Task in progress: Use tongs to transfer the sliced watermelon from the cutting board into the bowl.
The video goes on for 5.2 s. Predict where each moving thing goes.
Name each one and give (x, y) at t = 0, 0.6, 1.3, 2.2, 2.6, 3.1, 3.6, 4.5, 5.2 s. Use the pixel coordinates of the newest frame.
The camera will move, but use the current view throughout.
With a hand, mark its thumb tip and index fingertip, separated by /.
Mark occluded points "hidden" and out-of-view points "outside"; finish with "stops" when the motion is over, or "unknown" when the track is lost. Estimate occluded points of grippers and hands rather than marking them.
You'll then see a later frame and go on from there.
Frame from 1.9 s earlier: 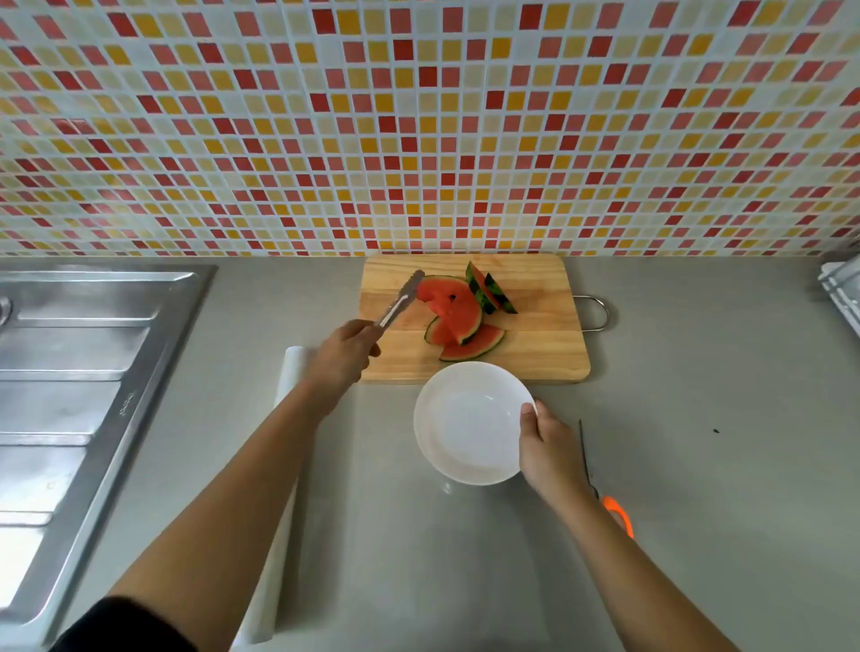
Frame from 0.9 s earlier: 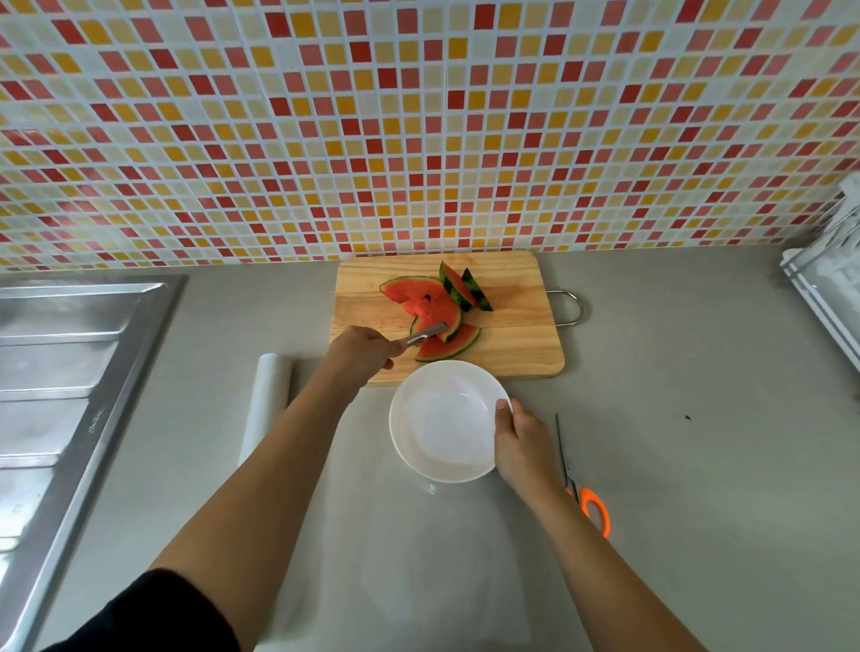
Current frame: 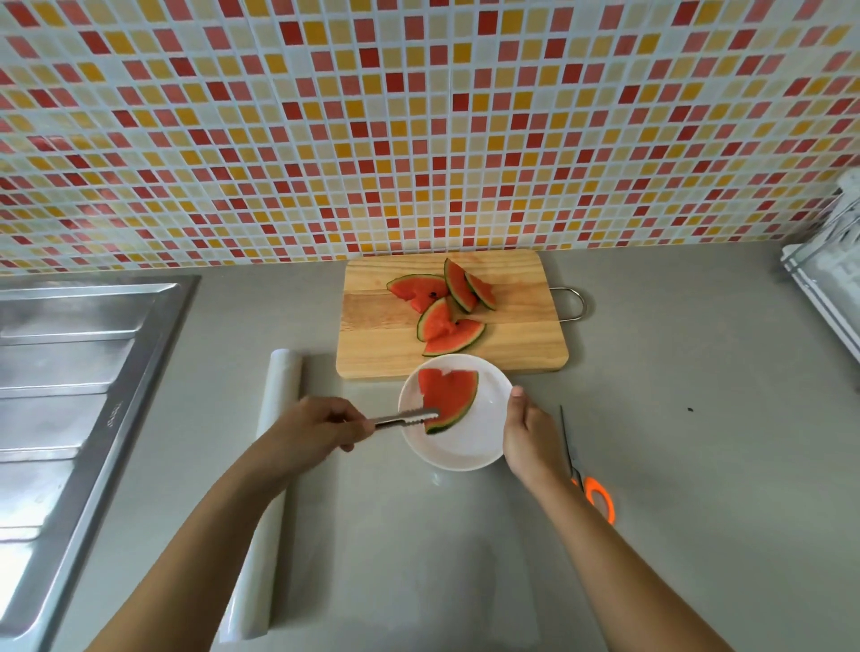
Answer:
metal tongs: (399, 419) (394, 401) (439, 295) (415, 406) (400, 359) (409, 339) (392, 337) (413, 434) (411, 350)
white bowl: (457, 411) (455, 410) (456, 412) (458, 411) (456, 410) (456, 411) (455, 411) (457, 411) (472, 421)
broad notched watermelon wedge: (449, 398) (451, 422) (446, 430) stops
pointed watermelon slice: (460, 285) (460, 285) (461, 282) (456, 405) (446, 409) stops
watermelon wedge with a nub: (435, 320) (435, 320) (435, 320) (435, 320) (435, 320) (435, 320) (423, 309) (480, 429) (480, 429)
left hand: (374, 420)/(372, 434) (384, 394)/(368, 406) (425, 301)/(414, 313) (397, 393)/(391, 402) (392, 346)/(373, 349) (399, 349)/(388, 335) (386, 342)/(378, 339) (404, 447)/(405, 403) (402, 364)/(396, 342)
right hand: (518, 388)/(501, 422) (515, 389)/(500, 420) (514, 391)/(505, 424) (514, 389)/(501, 417) (516, 389)/(495, 411) (513, 388)/(499, 417) (516, 389)/(503, 417) (522, 390)/(501, 425) (536, 394)/(519, 423)

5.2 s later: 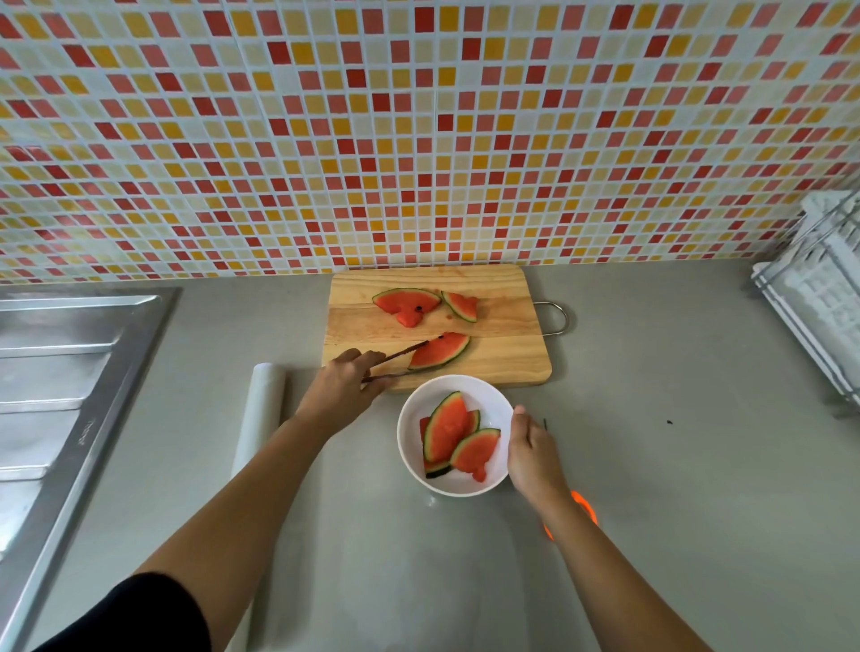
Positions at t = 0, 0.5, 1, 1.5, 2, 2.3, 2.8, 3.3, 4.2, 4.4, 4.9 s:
metal tongs: (396, 364) (392, 358) (389, 423) (373, 334) (356, 310) (345, 327) (376, 324) (374, 320) (392, 448) (390, 436) (404, 316)
white bowl: (457, 436) (456, 435) (446, 423) stops
long watermelon slice: (439, 351) (431, 335) (438, 410) stops
large seeded watermelon slice: (406, 304) (406, 304) (406, 304) (406, 304) (410, 304) (413, 308) (412, 305) (409, 305) (453, 442) stops
left hand: (387, 378)/(381, 356) (383, 365)/(380, 362) (375, 444)/(377, 411) (364, 350)/(353, 331) (348, 319)/(339, 317) (336, 339)/(326, 330) (368, 334)/(360, 322) (356, 343)/(350, 319) (378, 462)/(384, 423) (365, 454)/(369, 413) (397, 329)/(391, 308)
right hand: (520, 408)/(503, 437) (519, 407)/(501, 440) (507, 395)/(496, 433) stops

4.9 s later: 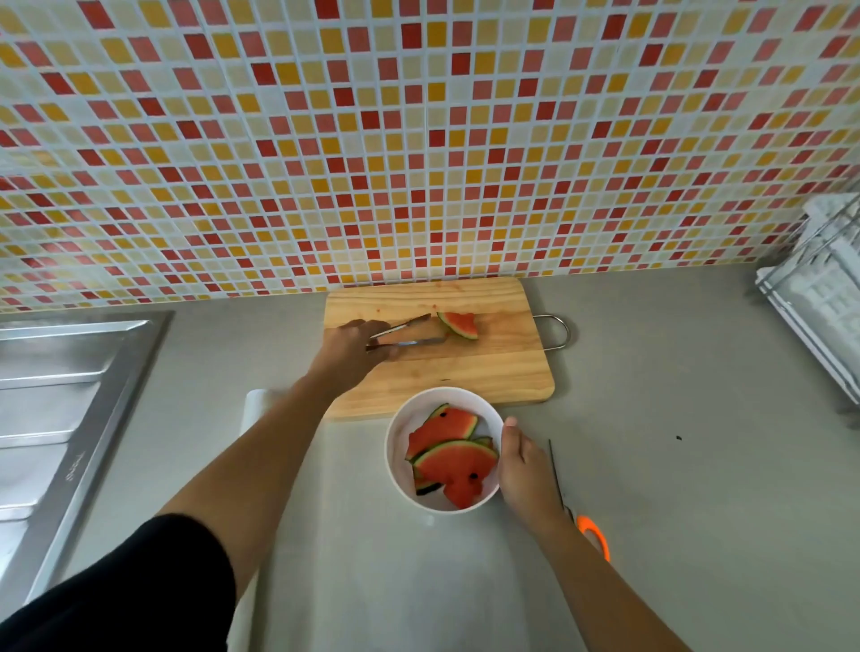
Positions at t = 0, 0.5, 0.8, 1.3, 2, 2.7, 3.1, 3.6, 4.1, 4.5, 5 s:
metal tongs: (403, 333) (414, 332) (422, 326) (418, 327) (376, 366) (403, 436) (372, 418) (356, 361) (363, 326) (365, 326) (362, 338)
white bowl: (446, 450) (446, 446) (445, 446) (447, 447) (446, 448) (445, 447) (448, 447) (452, 449) (448, 448) (448, 448) (443, 480)
small watermelon wedge: (460, 324) (464, 327) (463, 326) (455, 316) (415, 356) (447, 415) (447, 424) stops
left hand: (396, 347)/(389, 325) (400, 341)/(404, 318) (409, 337)/(411, 313) (402, 333)/(402, 321) (357, 379)/(359, 365) (362, 434)/(380, 411) (348, 437)/(353, 407) (340, 377)/(334, 369) (358, 342)/(350, 346) (369, 343)/(336, 332) (393, 441)/(397, 471)
right hand: (510, 418)/(496, 460) (513, 415)/(491, 447) (511, 415)/(491, 449) (514, 416)/(495, 452) (512, 416)/(503, 458) (510, 416)/(504, 458) (512, 415)/(505, 459) (515, 419)/(509, 463) (512, 416)/(486, 443) (512, 415)/(486, 444) (508, 439)/(494, 482)

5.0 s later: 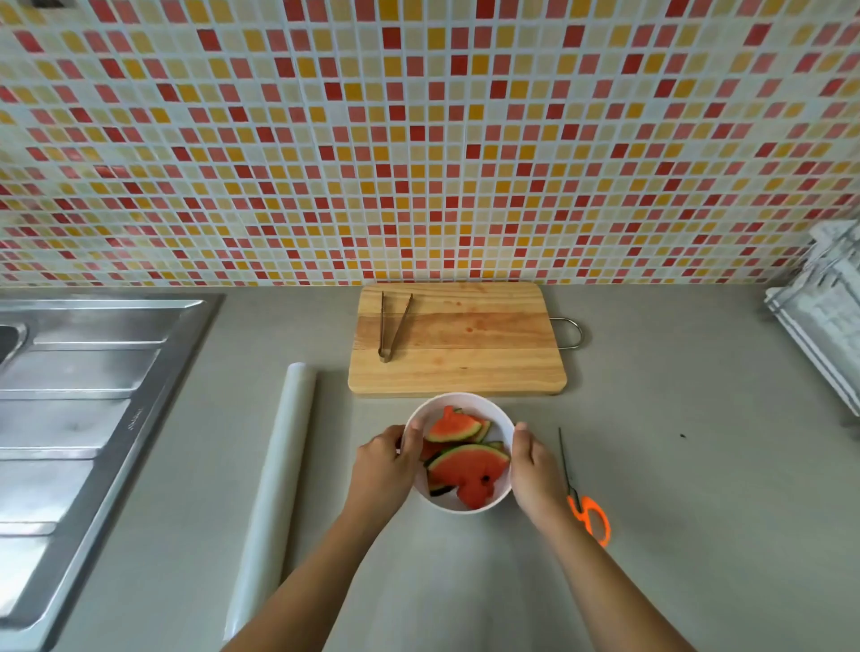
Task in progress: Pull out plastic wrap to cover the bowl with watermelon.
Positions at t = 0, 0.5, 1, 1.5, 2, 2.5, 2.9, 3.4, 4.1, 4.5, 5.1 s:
white bowl: (461, 452) (465, 473) (460, 489) stops
roll of plastic wrap: (274, 493) (274, 493) (274, 493) (276, 489) (293, 438) (318, 398) (321, 398) (335, 372) (375, 378) (388, 383) (423, 405)
left hand: (417, 415)/(418, 445) (398, 429)/(396, 467) (256, 442)/(259, 456) (278, 467)/(266, 492) (295, 429)/(286, 440) (271, 363)/(308, 361) (300, 381)/(321, 361) (326, 370)/(325, 341) (369, 378)/(355, 342) (390, 395)/(365, 353) (433, 422)/(409, 371)
right hand: (521, 424)/(507, 462) (532, 432)/(516, 437) (336, 531)/(343, 475) (328, 610)/(326, 545) (314, 551)/(332, 504) (348, 520)/(337, 478) (398, 501)/(382, 478) (456, 494)/(454, 484) (466, 497)/(472, 505) (459, 498)/(463, 488) (470, 495)/(472, 510)

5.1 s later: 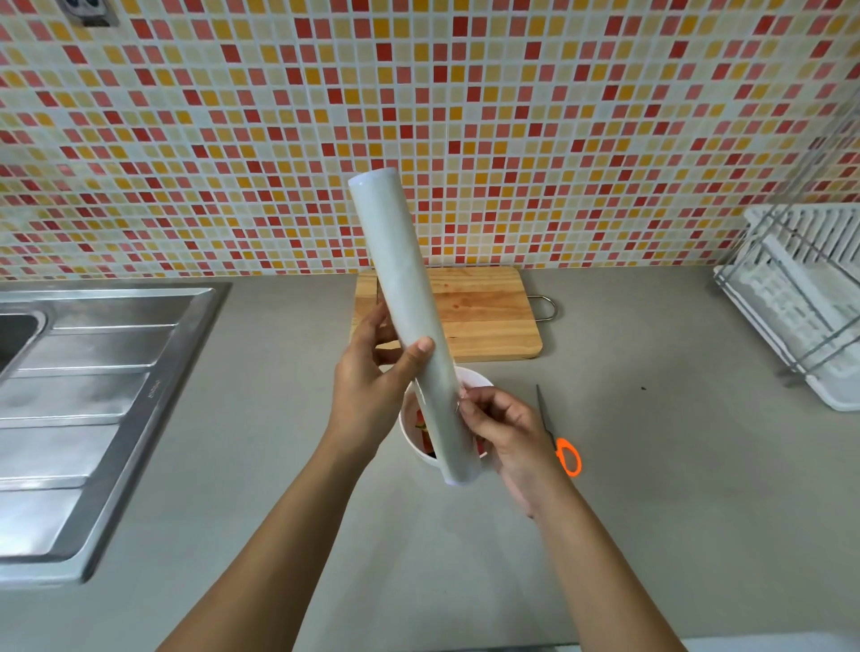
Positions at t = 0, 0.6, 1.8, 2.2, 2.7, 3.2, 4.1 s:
roll of plastic wrap: (418, 329) (411, 372) (411, 399) (423, 404) (422, 418) (414, 417) (418, 408)
left hand: (426, 339)/(406, 304) (415, 350)/(407, 327) (413, 376)/(409, 353) (424, 381)/(418, 357) (427, 398)/(420, 367) (416, 401)/(413, 371) (416, 389)/(417, 367)
right hand: (457, 404)/(458, 409) (438, 387)/(418, 390) (438, 391)/(427, 395) (449, 376)/(434, 382) (452, 356)/(445, 359) (441, 348)/(438, 348) (447, 352)/(447, 354)

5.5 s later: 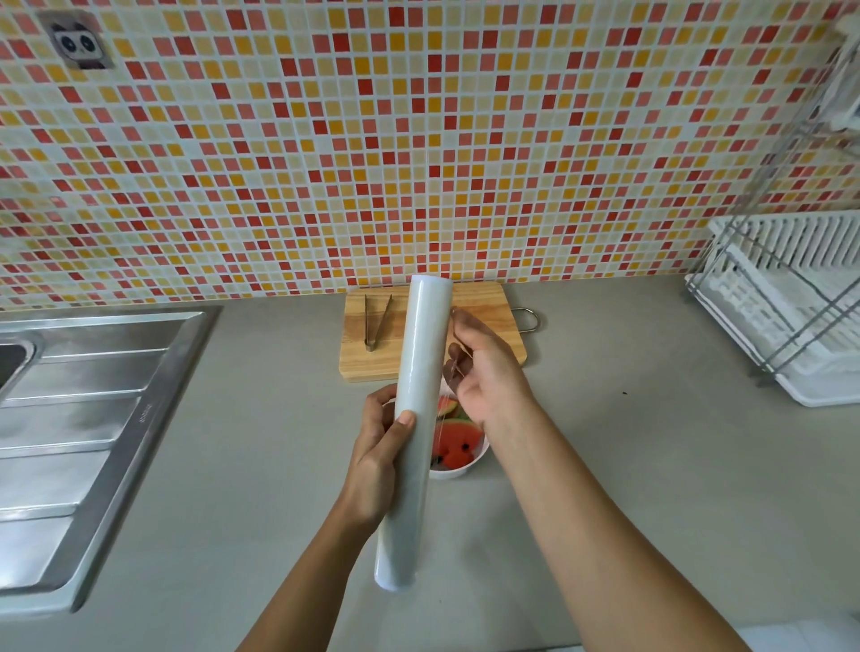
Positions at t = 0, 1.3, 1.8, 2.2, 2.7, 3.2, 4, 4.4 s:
roll of plastic wrap: (414, 430) (437, 426) (438, 416) (443, 429) (422, 420) (422, 417) (401, 378) (394, 353)
left hand: (414, 417)/(414, 392) (457, 391)/(437, 395) (444, 370)/(445, 396) (450, 378)/(449, 394) (440, 373)/(423, 388) (441, 378)/(419, 400) (412, 341)/(399, 375) (399, 316)/(404, 345)
right hand: (447, 321)/(449, 315) (482, 374)/(471, 389) (506, 354)/(476, 379) (484, 328)/(467, 342) (481, 357)/(451, 371) (472, 378)/(459, 399) (436, 420)/(424, 436) (397, 443)/(387, 450)

